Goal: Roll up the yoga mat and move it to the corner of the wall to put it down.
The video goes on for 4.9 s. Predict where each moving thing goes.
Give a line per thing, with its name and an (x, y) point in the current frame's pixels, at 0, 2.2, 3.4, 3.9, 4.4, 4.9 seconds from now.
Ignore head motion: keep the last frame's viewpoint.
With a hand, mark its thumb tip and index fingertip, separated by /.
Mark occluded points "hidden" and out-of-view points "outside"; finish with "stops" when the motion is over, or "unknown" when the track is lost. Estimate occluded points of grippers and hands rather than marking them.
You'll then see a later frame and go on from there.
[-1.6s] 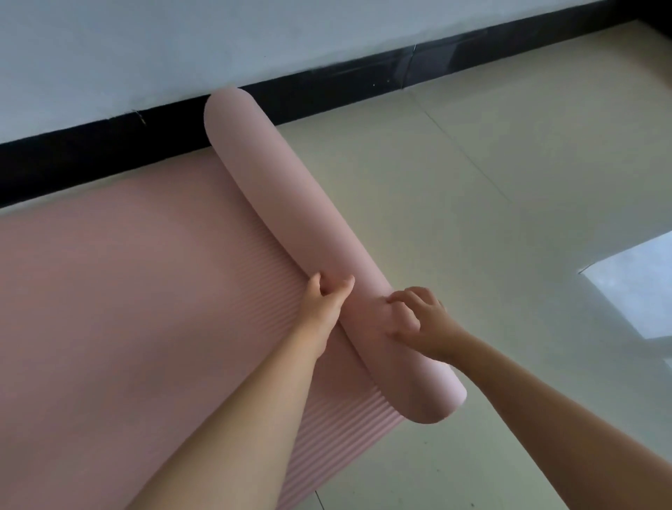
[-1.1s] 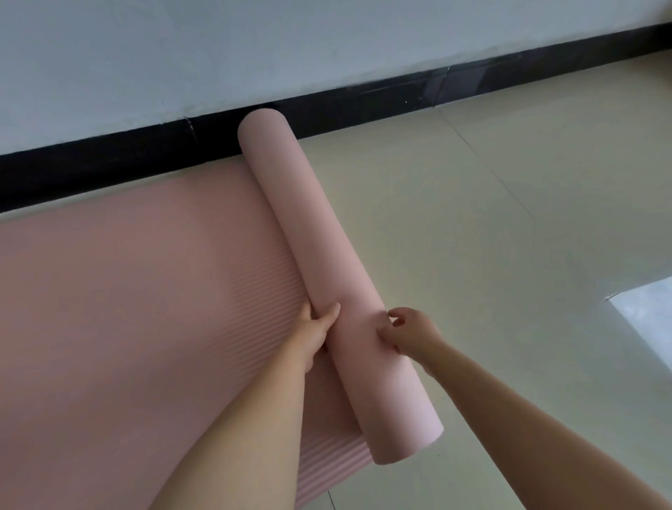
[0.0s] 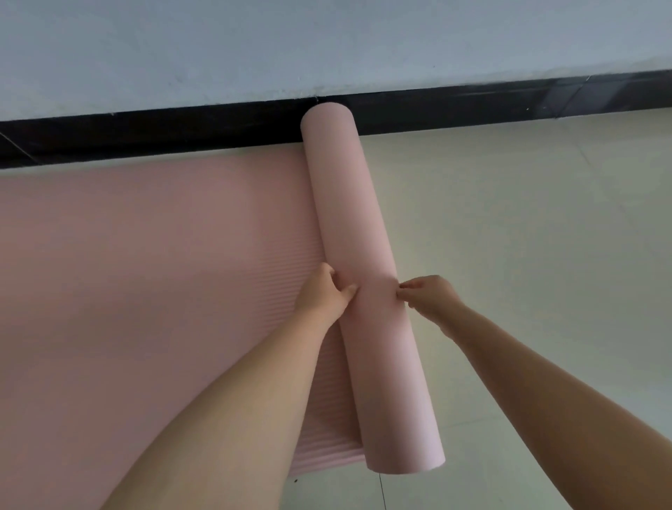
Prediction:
pink yoga mat: (352, 268) (258, 291) (91, 313) (65, 321) outside outside
left hand: (353, 283)/(330, 271) (304, 369)/(240, 314) (77, 334)/(92, 325) (58, 362)/(44, 329) outside outside
right hand: (404, 297)/(403, 298) (357, 324)/(347, 319) (127, 371)/(149, 336) (115, 342)/(126, 337) (50, 349)/(35, 336) (47, 360)/(100, 316)

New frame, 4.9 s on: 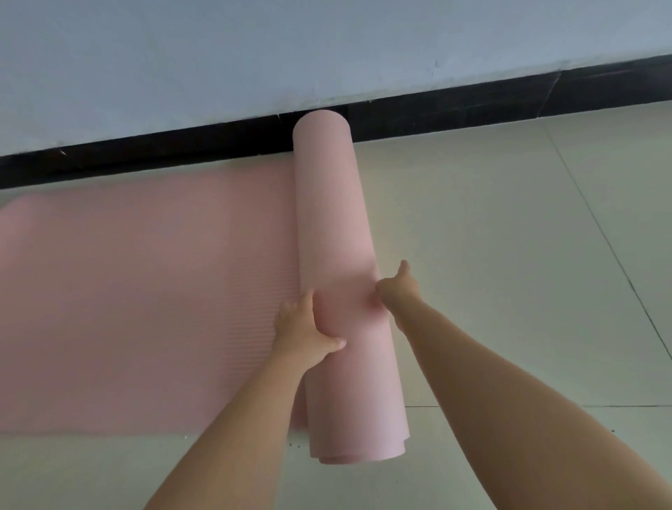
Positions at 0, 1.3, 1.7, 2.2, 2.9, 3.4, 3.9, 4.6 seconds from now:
pink yoga mat: (336, 273) (272, 283) (230, 280) (202, 275) (212, 286) (210, 280) (156, 284) (112, 291)
left hand: (344, 338)/(309, 285) (269, 359)/(259, 305) (211, 260)/(213, 259) (196, 289)/(199, 282) (200, 317)/(196, 308) (200, 310)/(192, 301) (114, 319)/(126, 311) (109, 338)/(91, 299)
right hand: (386, 286)/(404, 258) (290, 287)/(299, 285) (258, 282)/(241, 276) (218, 299)/(234, 271) (234, 297)/(253, 281) (216, 300)/(248, 279) (197, 304)/(205, 278) (145, 298)/(155, 292)

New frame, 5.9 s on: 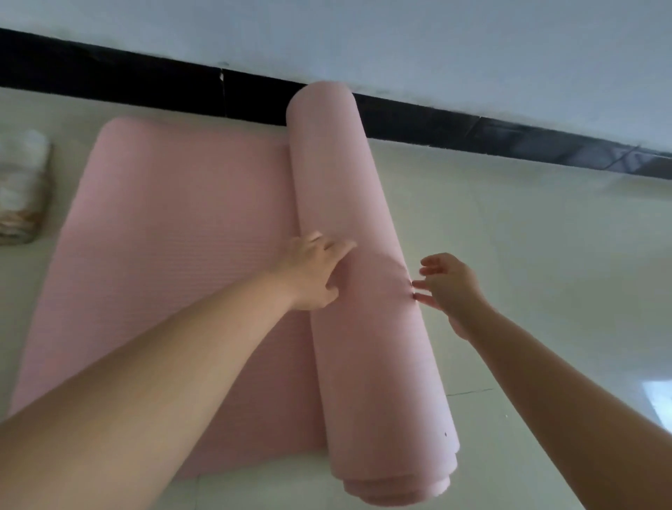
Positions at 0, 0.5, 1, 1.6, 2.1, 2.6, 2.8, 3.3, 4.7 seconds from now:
pink yoga mat: (352, 268) (325, 273) (276, 282) (196, 293) (113, 301) (154, 283) (164, 273) (195, 251) hidden
left hand: (338, 279)/(353, 232) (327, 251)/(321, 239) (265, 272)/(228, 261) (177, 277)/(181, 235) (71, 282)/(41, 262) (51, 258)/(53, 274) (77, 208)/(96, 237) (149, 165)/(94, 171) unknown
right hand: (429, 283)/(413, 266) (377, 305)/(368, 302) (326, 285)/(312, 279) (238, 287)/(241, 266) (166, 268)/(179, 239) (183, 219)/(193, 240) (204, 188)/(221, 192) (228, 183)/(256, 188) unknown

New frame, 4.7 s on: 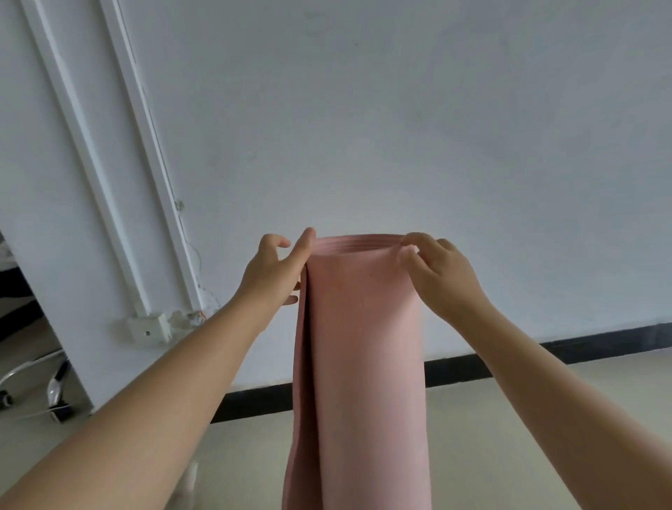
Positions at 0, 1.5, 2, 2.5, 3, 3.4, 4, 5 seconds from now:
pink yoga mat: (362, 379) outside outside outside outside outside outside outside
left hand: (314, 230)/(300, 246) (341, 346)/(300, 346) (458, 438)/(426, 371) outside unknown
right hand: (404, 247)/(391, 242) (409, 336)/(443, 345) (665, 391)/(663, 401) unknown

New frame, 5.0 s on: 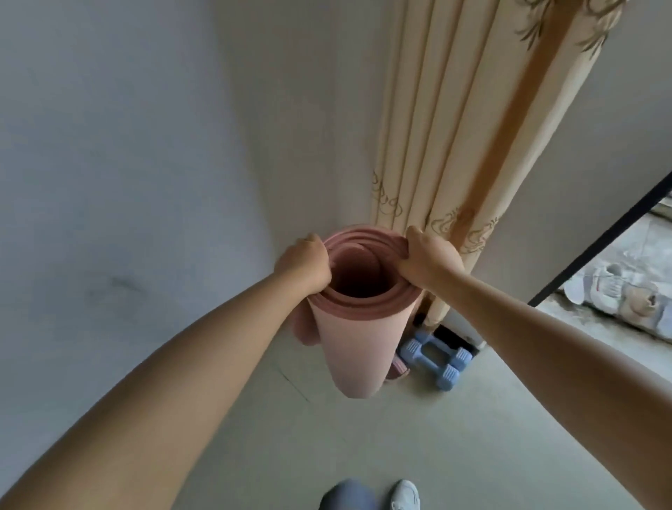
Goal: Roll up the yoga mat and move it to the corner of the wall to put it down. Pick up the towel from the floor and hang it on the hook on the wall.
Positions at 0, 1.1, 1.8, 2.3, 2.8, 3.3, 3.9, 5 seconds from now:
pink yoga mat: (359, 313) (359, 278) (345, 255) (327, 242) stops
left hand: (318, 263)/(308, 247) (325, 226)/(313, 227) (314, 234)/(304, 234) (270, 334)/(263, 338) outside outside unknown
right hand: (394, 251)/(409, 243) (348, 222)/(357, 219) (347, 223)/(350, 222) (290, 291)/(287, 289) outside outside unknown

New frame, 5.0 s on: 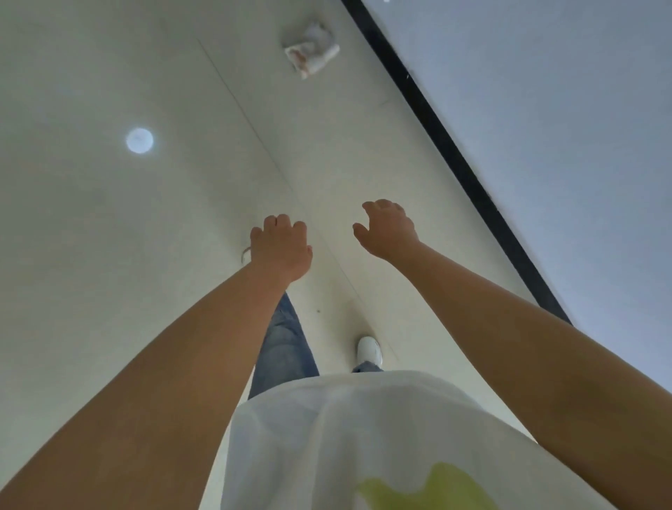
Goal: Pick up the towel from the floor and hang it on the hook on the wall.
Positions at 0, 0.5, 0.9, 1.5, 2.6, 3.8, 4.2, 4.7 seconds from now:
white towel with orange leaf pattern: (311, 49) (311, 49) (311, 49) (311, 49) (297, 15) (163, 193) outside hidden
left hand: (306, 237)/(294, 224) (203, 52)/(201, 51) outside (260, 13)/(258, 16) outside (474, 237)/(478, 264) unknown
right hand: (358, 222)/(367, 207) (273, 77)/(289, 83) (271, 3)/(285, 16) (284, 37)/(288, 46) (307, 22)/(305, 26) outside/(16, 507) unknown

